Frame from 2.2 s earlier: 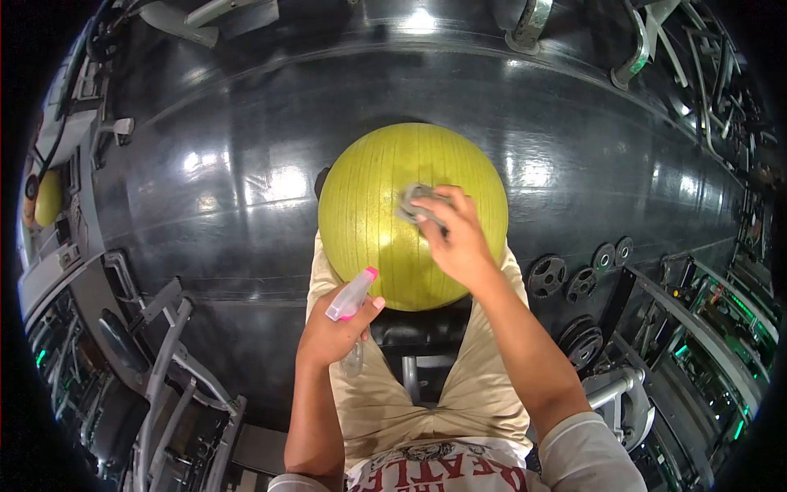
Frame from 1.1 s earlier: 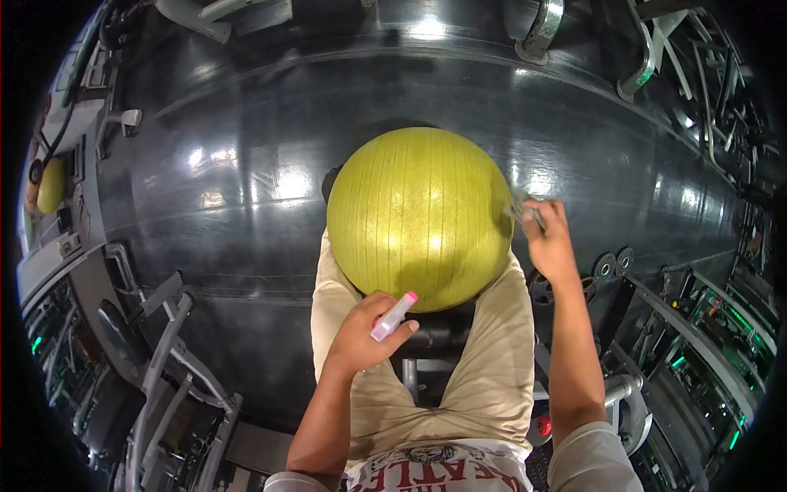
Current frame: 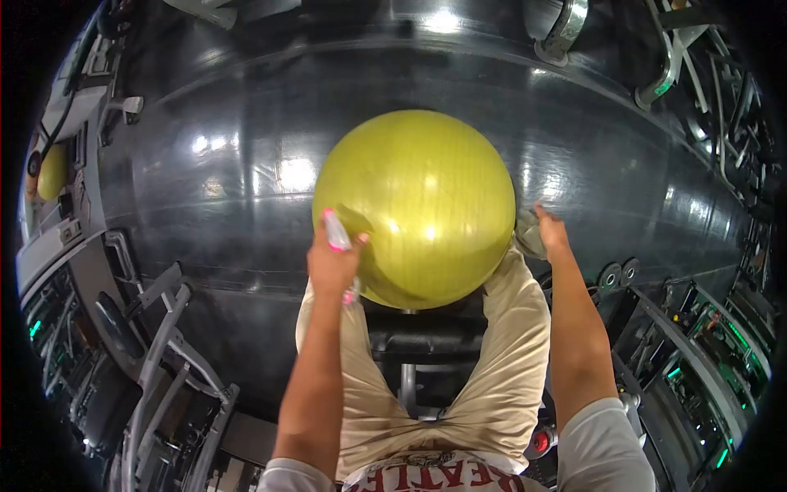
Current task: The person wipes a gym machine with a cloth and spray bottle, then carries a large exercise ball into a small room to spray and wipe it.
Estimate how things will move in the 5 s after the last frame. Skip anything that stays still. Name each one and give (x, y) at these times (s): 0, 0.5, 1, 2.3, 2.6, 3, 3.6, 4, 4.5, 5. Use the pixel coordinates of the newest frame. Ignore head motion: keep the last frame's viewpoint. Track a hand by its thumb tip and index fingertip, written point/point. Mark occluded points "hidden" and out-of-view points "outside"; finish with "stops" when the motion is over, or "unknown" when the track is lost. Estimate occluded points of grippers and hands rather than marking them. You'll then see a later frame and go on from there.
yellow-green exercise ball: (414, 209) (409, 189) (434, 220) (422, 222) stops
clear spray bottle with pink nozzle: (342, 250) (307, 229) (331, 257) (386, 324) (372, 308) (320, 310) (325, 321) (321, 322) (336, 319) (346, 311)
gray cloth: (530, 234) (506, 240) (513, 270) (537, 208) (412, 126) (415, 304) (394, 107) (416, 269) (431, 184) (453, 221)
left hand: (366, 234)/(327, 217) (325, 170)/(308, 187) (339, 222)/(336, 231) (416, 319)/(402, 319) (401, 302)/(387, 304) (344, 299)/(339, 299) (357, 312)/(350, 310) (348, 312)/(344, 310) (363, 309)/(359, 308) (376, 300)/(372, 297)
right hand: (537, 203)/(540, 212) (509, 207)/(493, 210) (497, 274)/(511, 268) (539, 185)/(541, 191) (406, 127)/(416, 110) (401, 328)/(394, 318) (381, 113)/(391, 102) (395, 305)/(390, 284) (437, 167)/(443, 148) (426, 259)/(426, 236)

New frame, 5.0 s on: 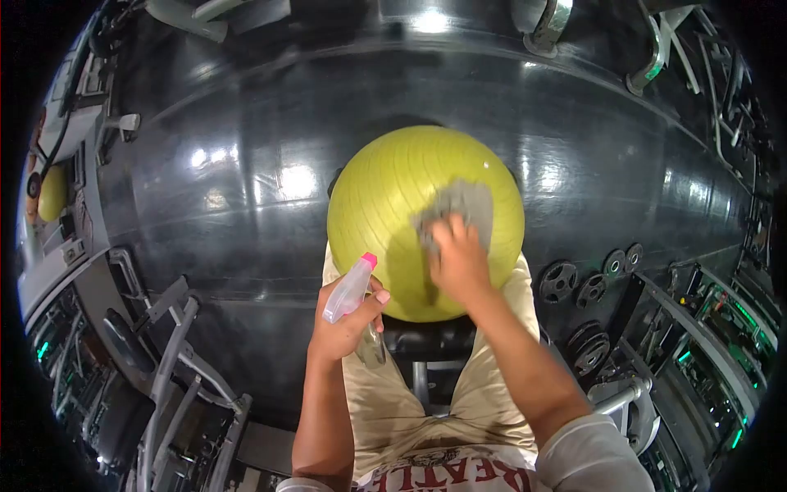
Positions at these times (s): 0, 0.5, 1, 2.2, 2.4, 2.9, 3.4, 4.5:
clear spray bottle with pink nozzle: (357, 307) (420, 291) (427, 304) (346, 307) (352, 308) (456, 307) (456, 307) (357, 297)
gray cloth: (455, 215) (473, 321) (469, 106) (392, 118) (401, 175) (467, 353) (524, 132) (452, 90)
left hand: (385, 294)/(381, 292) (450, 277)/(433, 285) (456, 300)/(441, 300) (377, 294)/(372, 289) (378, 296)/(373, 293) (490, 295)/(463, 298) (486, 299)/(459, 302) (386, 280)/(378, 282)
right hand: (431, 253)/(430, 231) (479, 301)/(476, 291) (460, 76)/(462, 74) (396, 129)/(396, 115) (394, 202)/(385, 181) (469, 344)/(463, 334) (530, 127)/(533, 123) (447, 109)/(448, 99)

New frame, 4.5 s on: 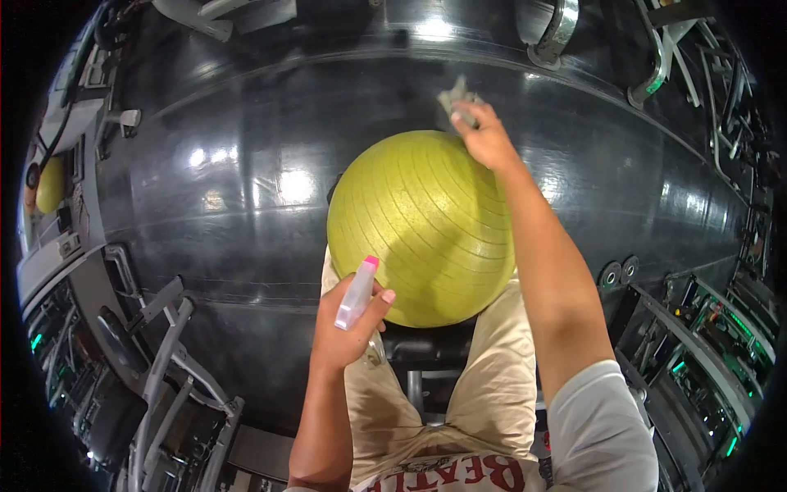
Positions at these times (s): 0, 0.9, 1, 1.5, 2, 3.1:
yellow-green exercise ball: (422, 229) (422, 229) (422, 229) (422, 229) (422, 229) (397, 174)
clear spray bottle with pink nozzle: (360, 309) (494, 311) (493, 311) (358, 290) (360, 317) (273, 203)
gray cloth: (459, 102) (560, 247) (587, 209) (514, 237) (428, 328) (372, 162)
left hand: (390, 292)/(381, 294) (526, 304)/(498, 300) (525, 306)/(497, 302) (381, 267)/(372, 263) (383, 298)/(378, 297) (280, 173)/(289, 176)
right hand: (453, 121)/(454, 110) (596, 228)/(584, 228) (611, 193)/(596, 190) (496, 255)/(501, 247) (415, 343)/(417, 326) (368, 152)/(379, 133)

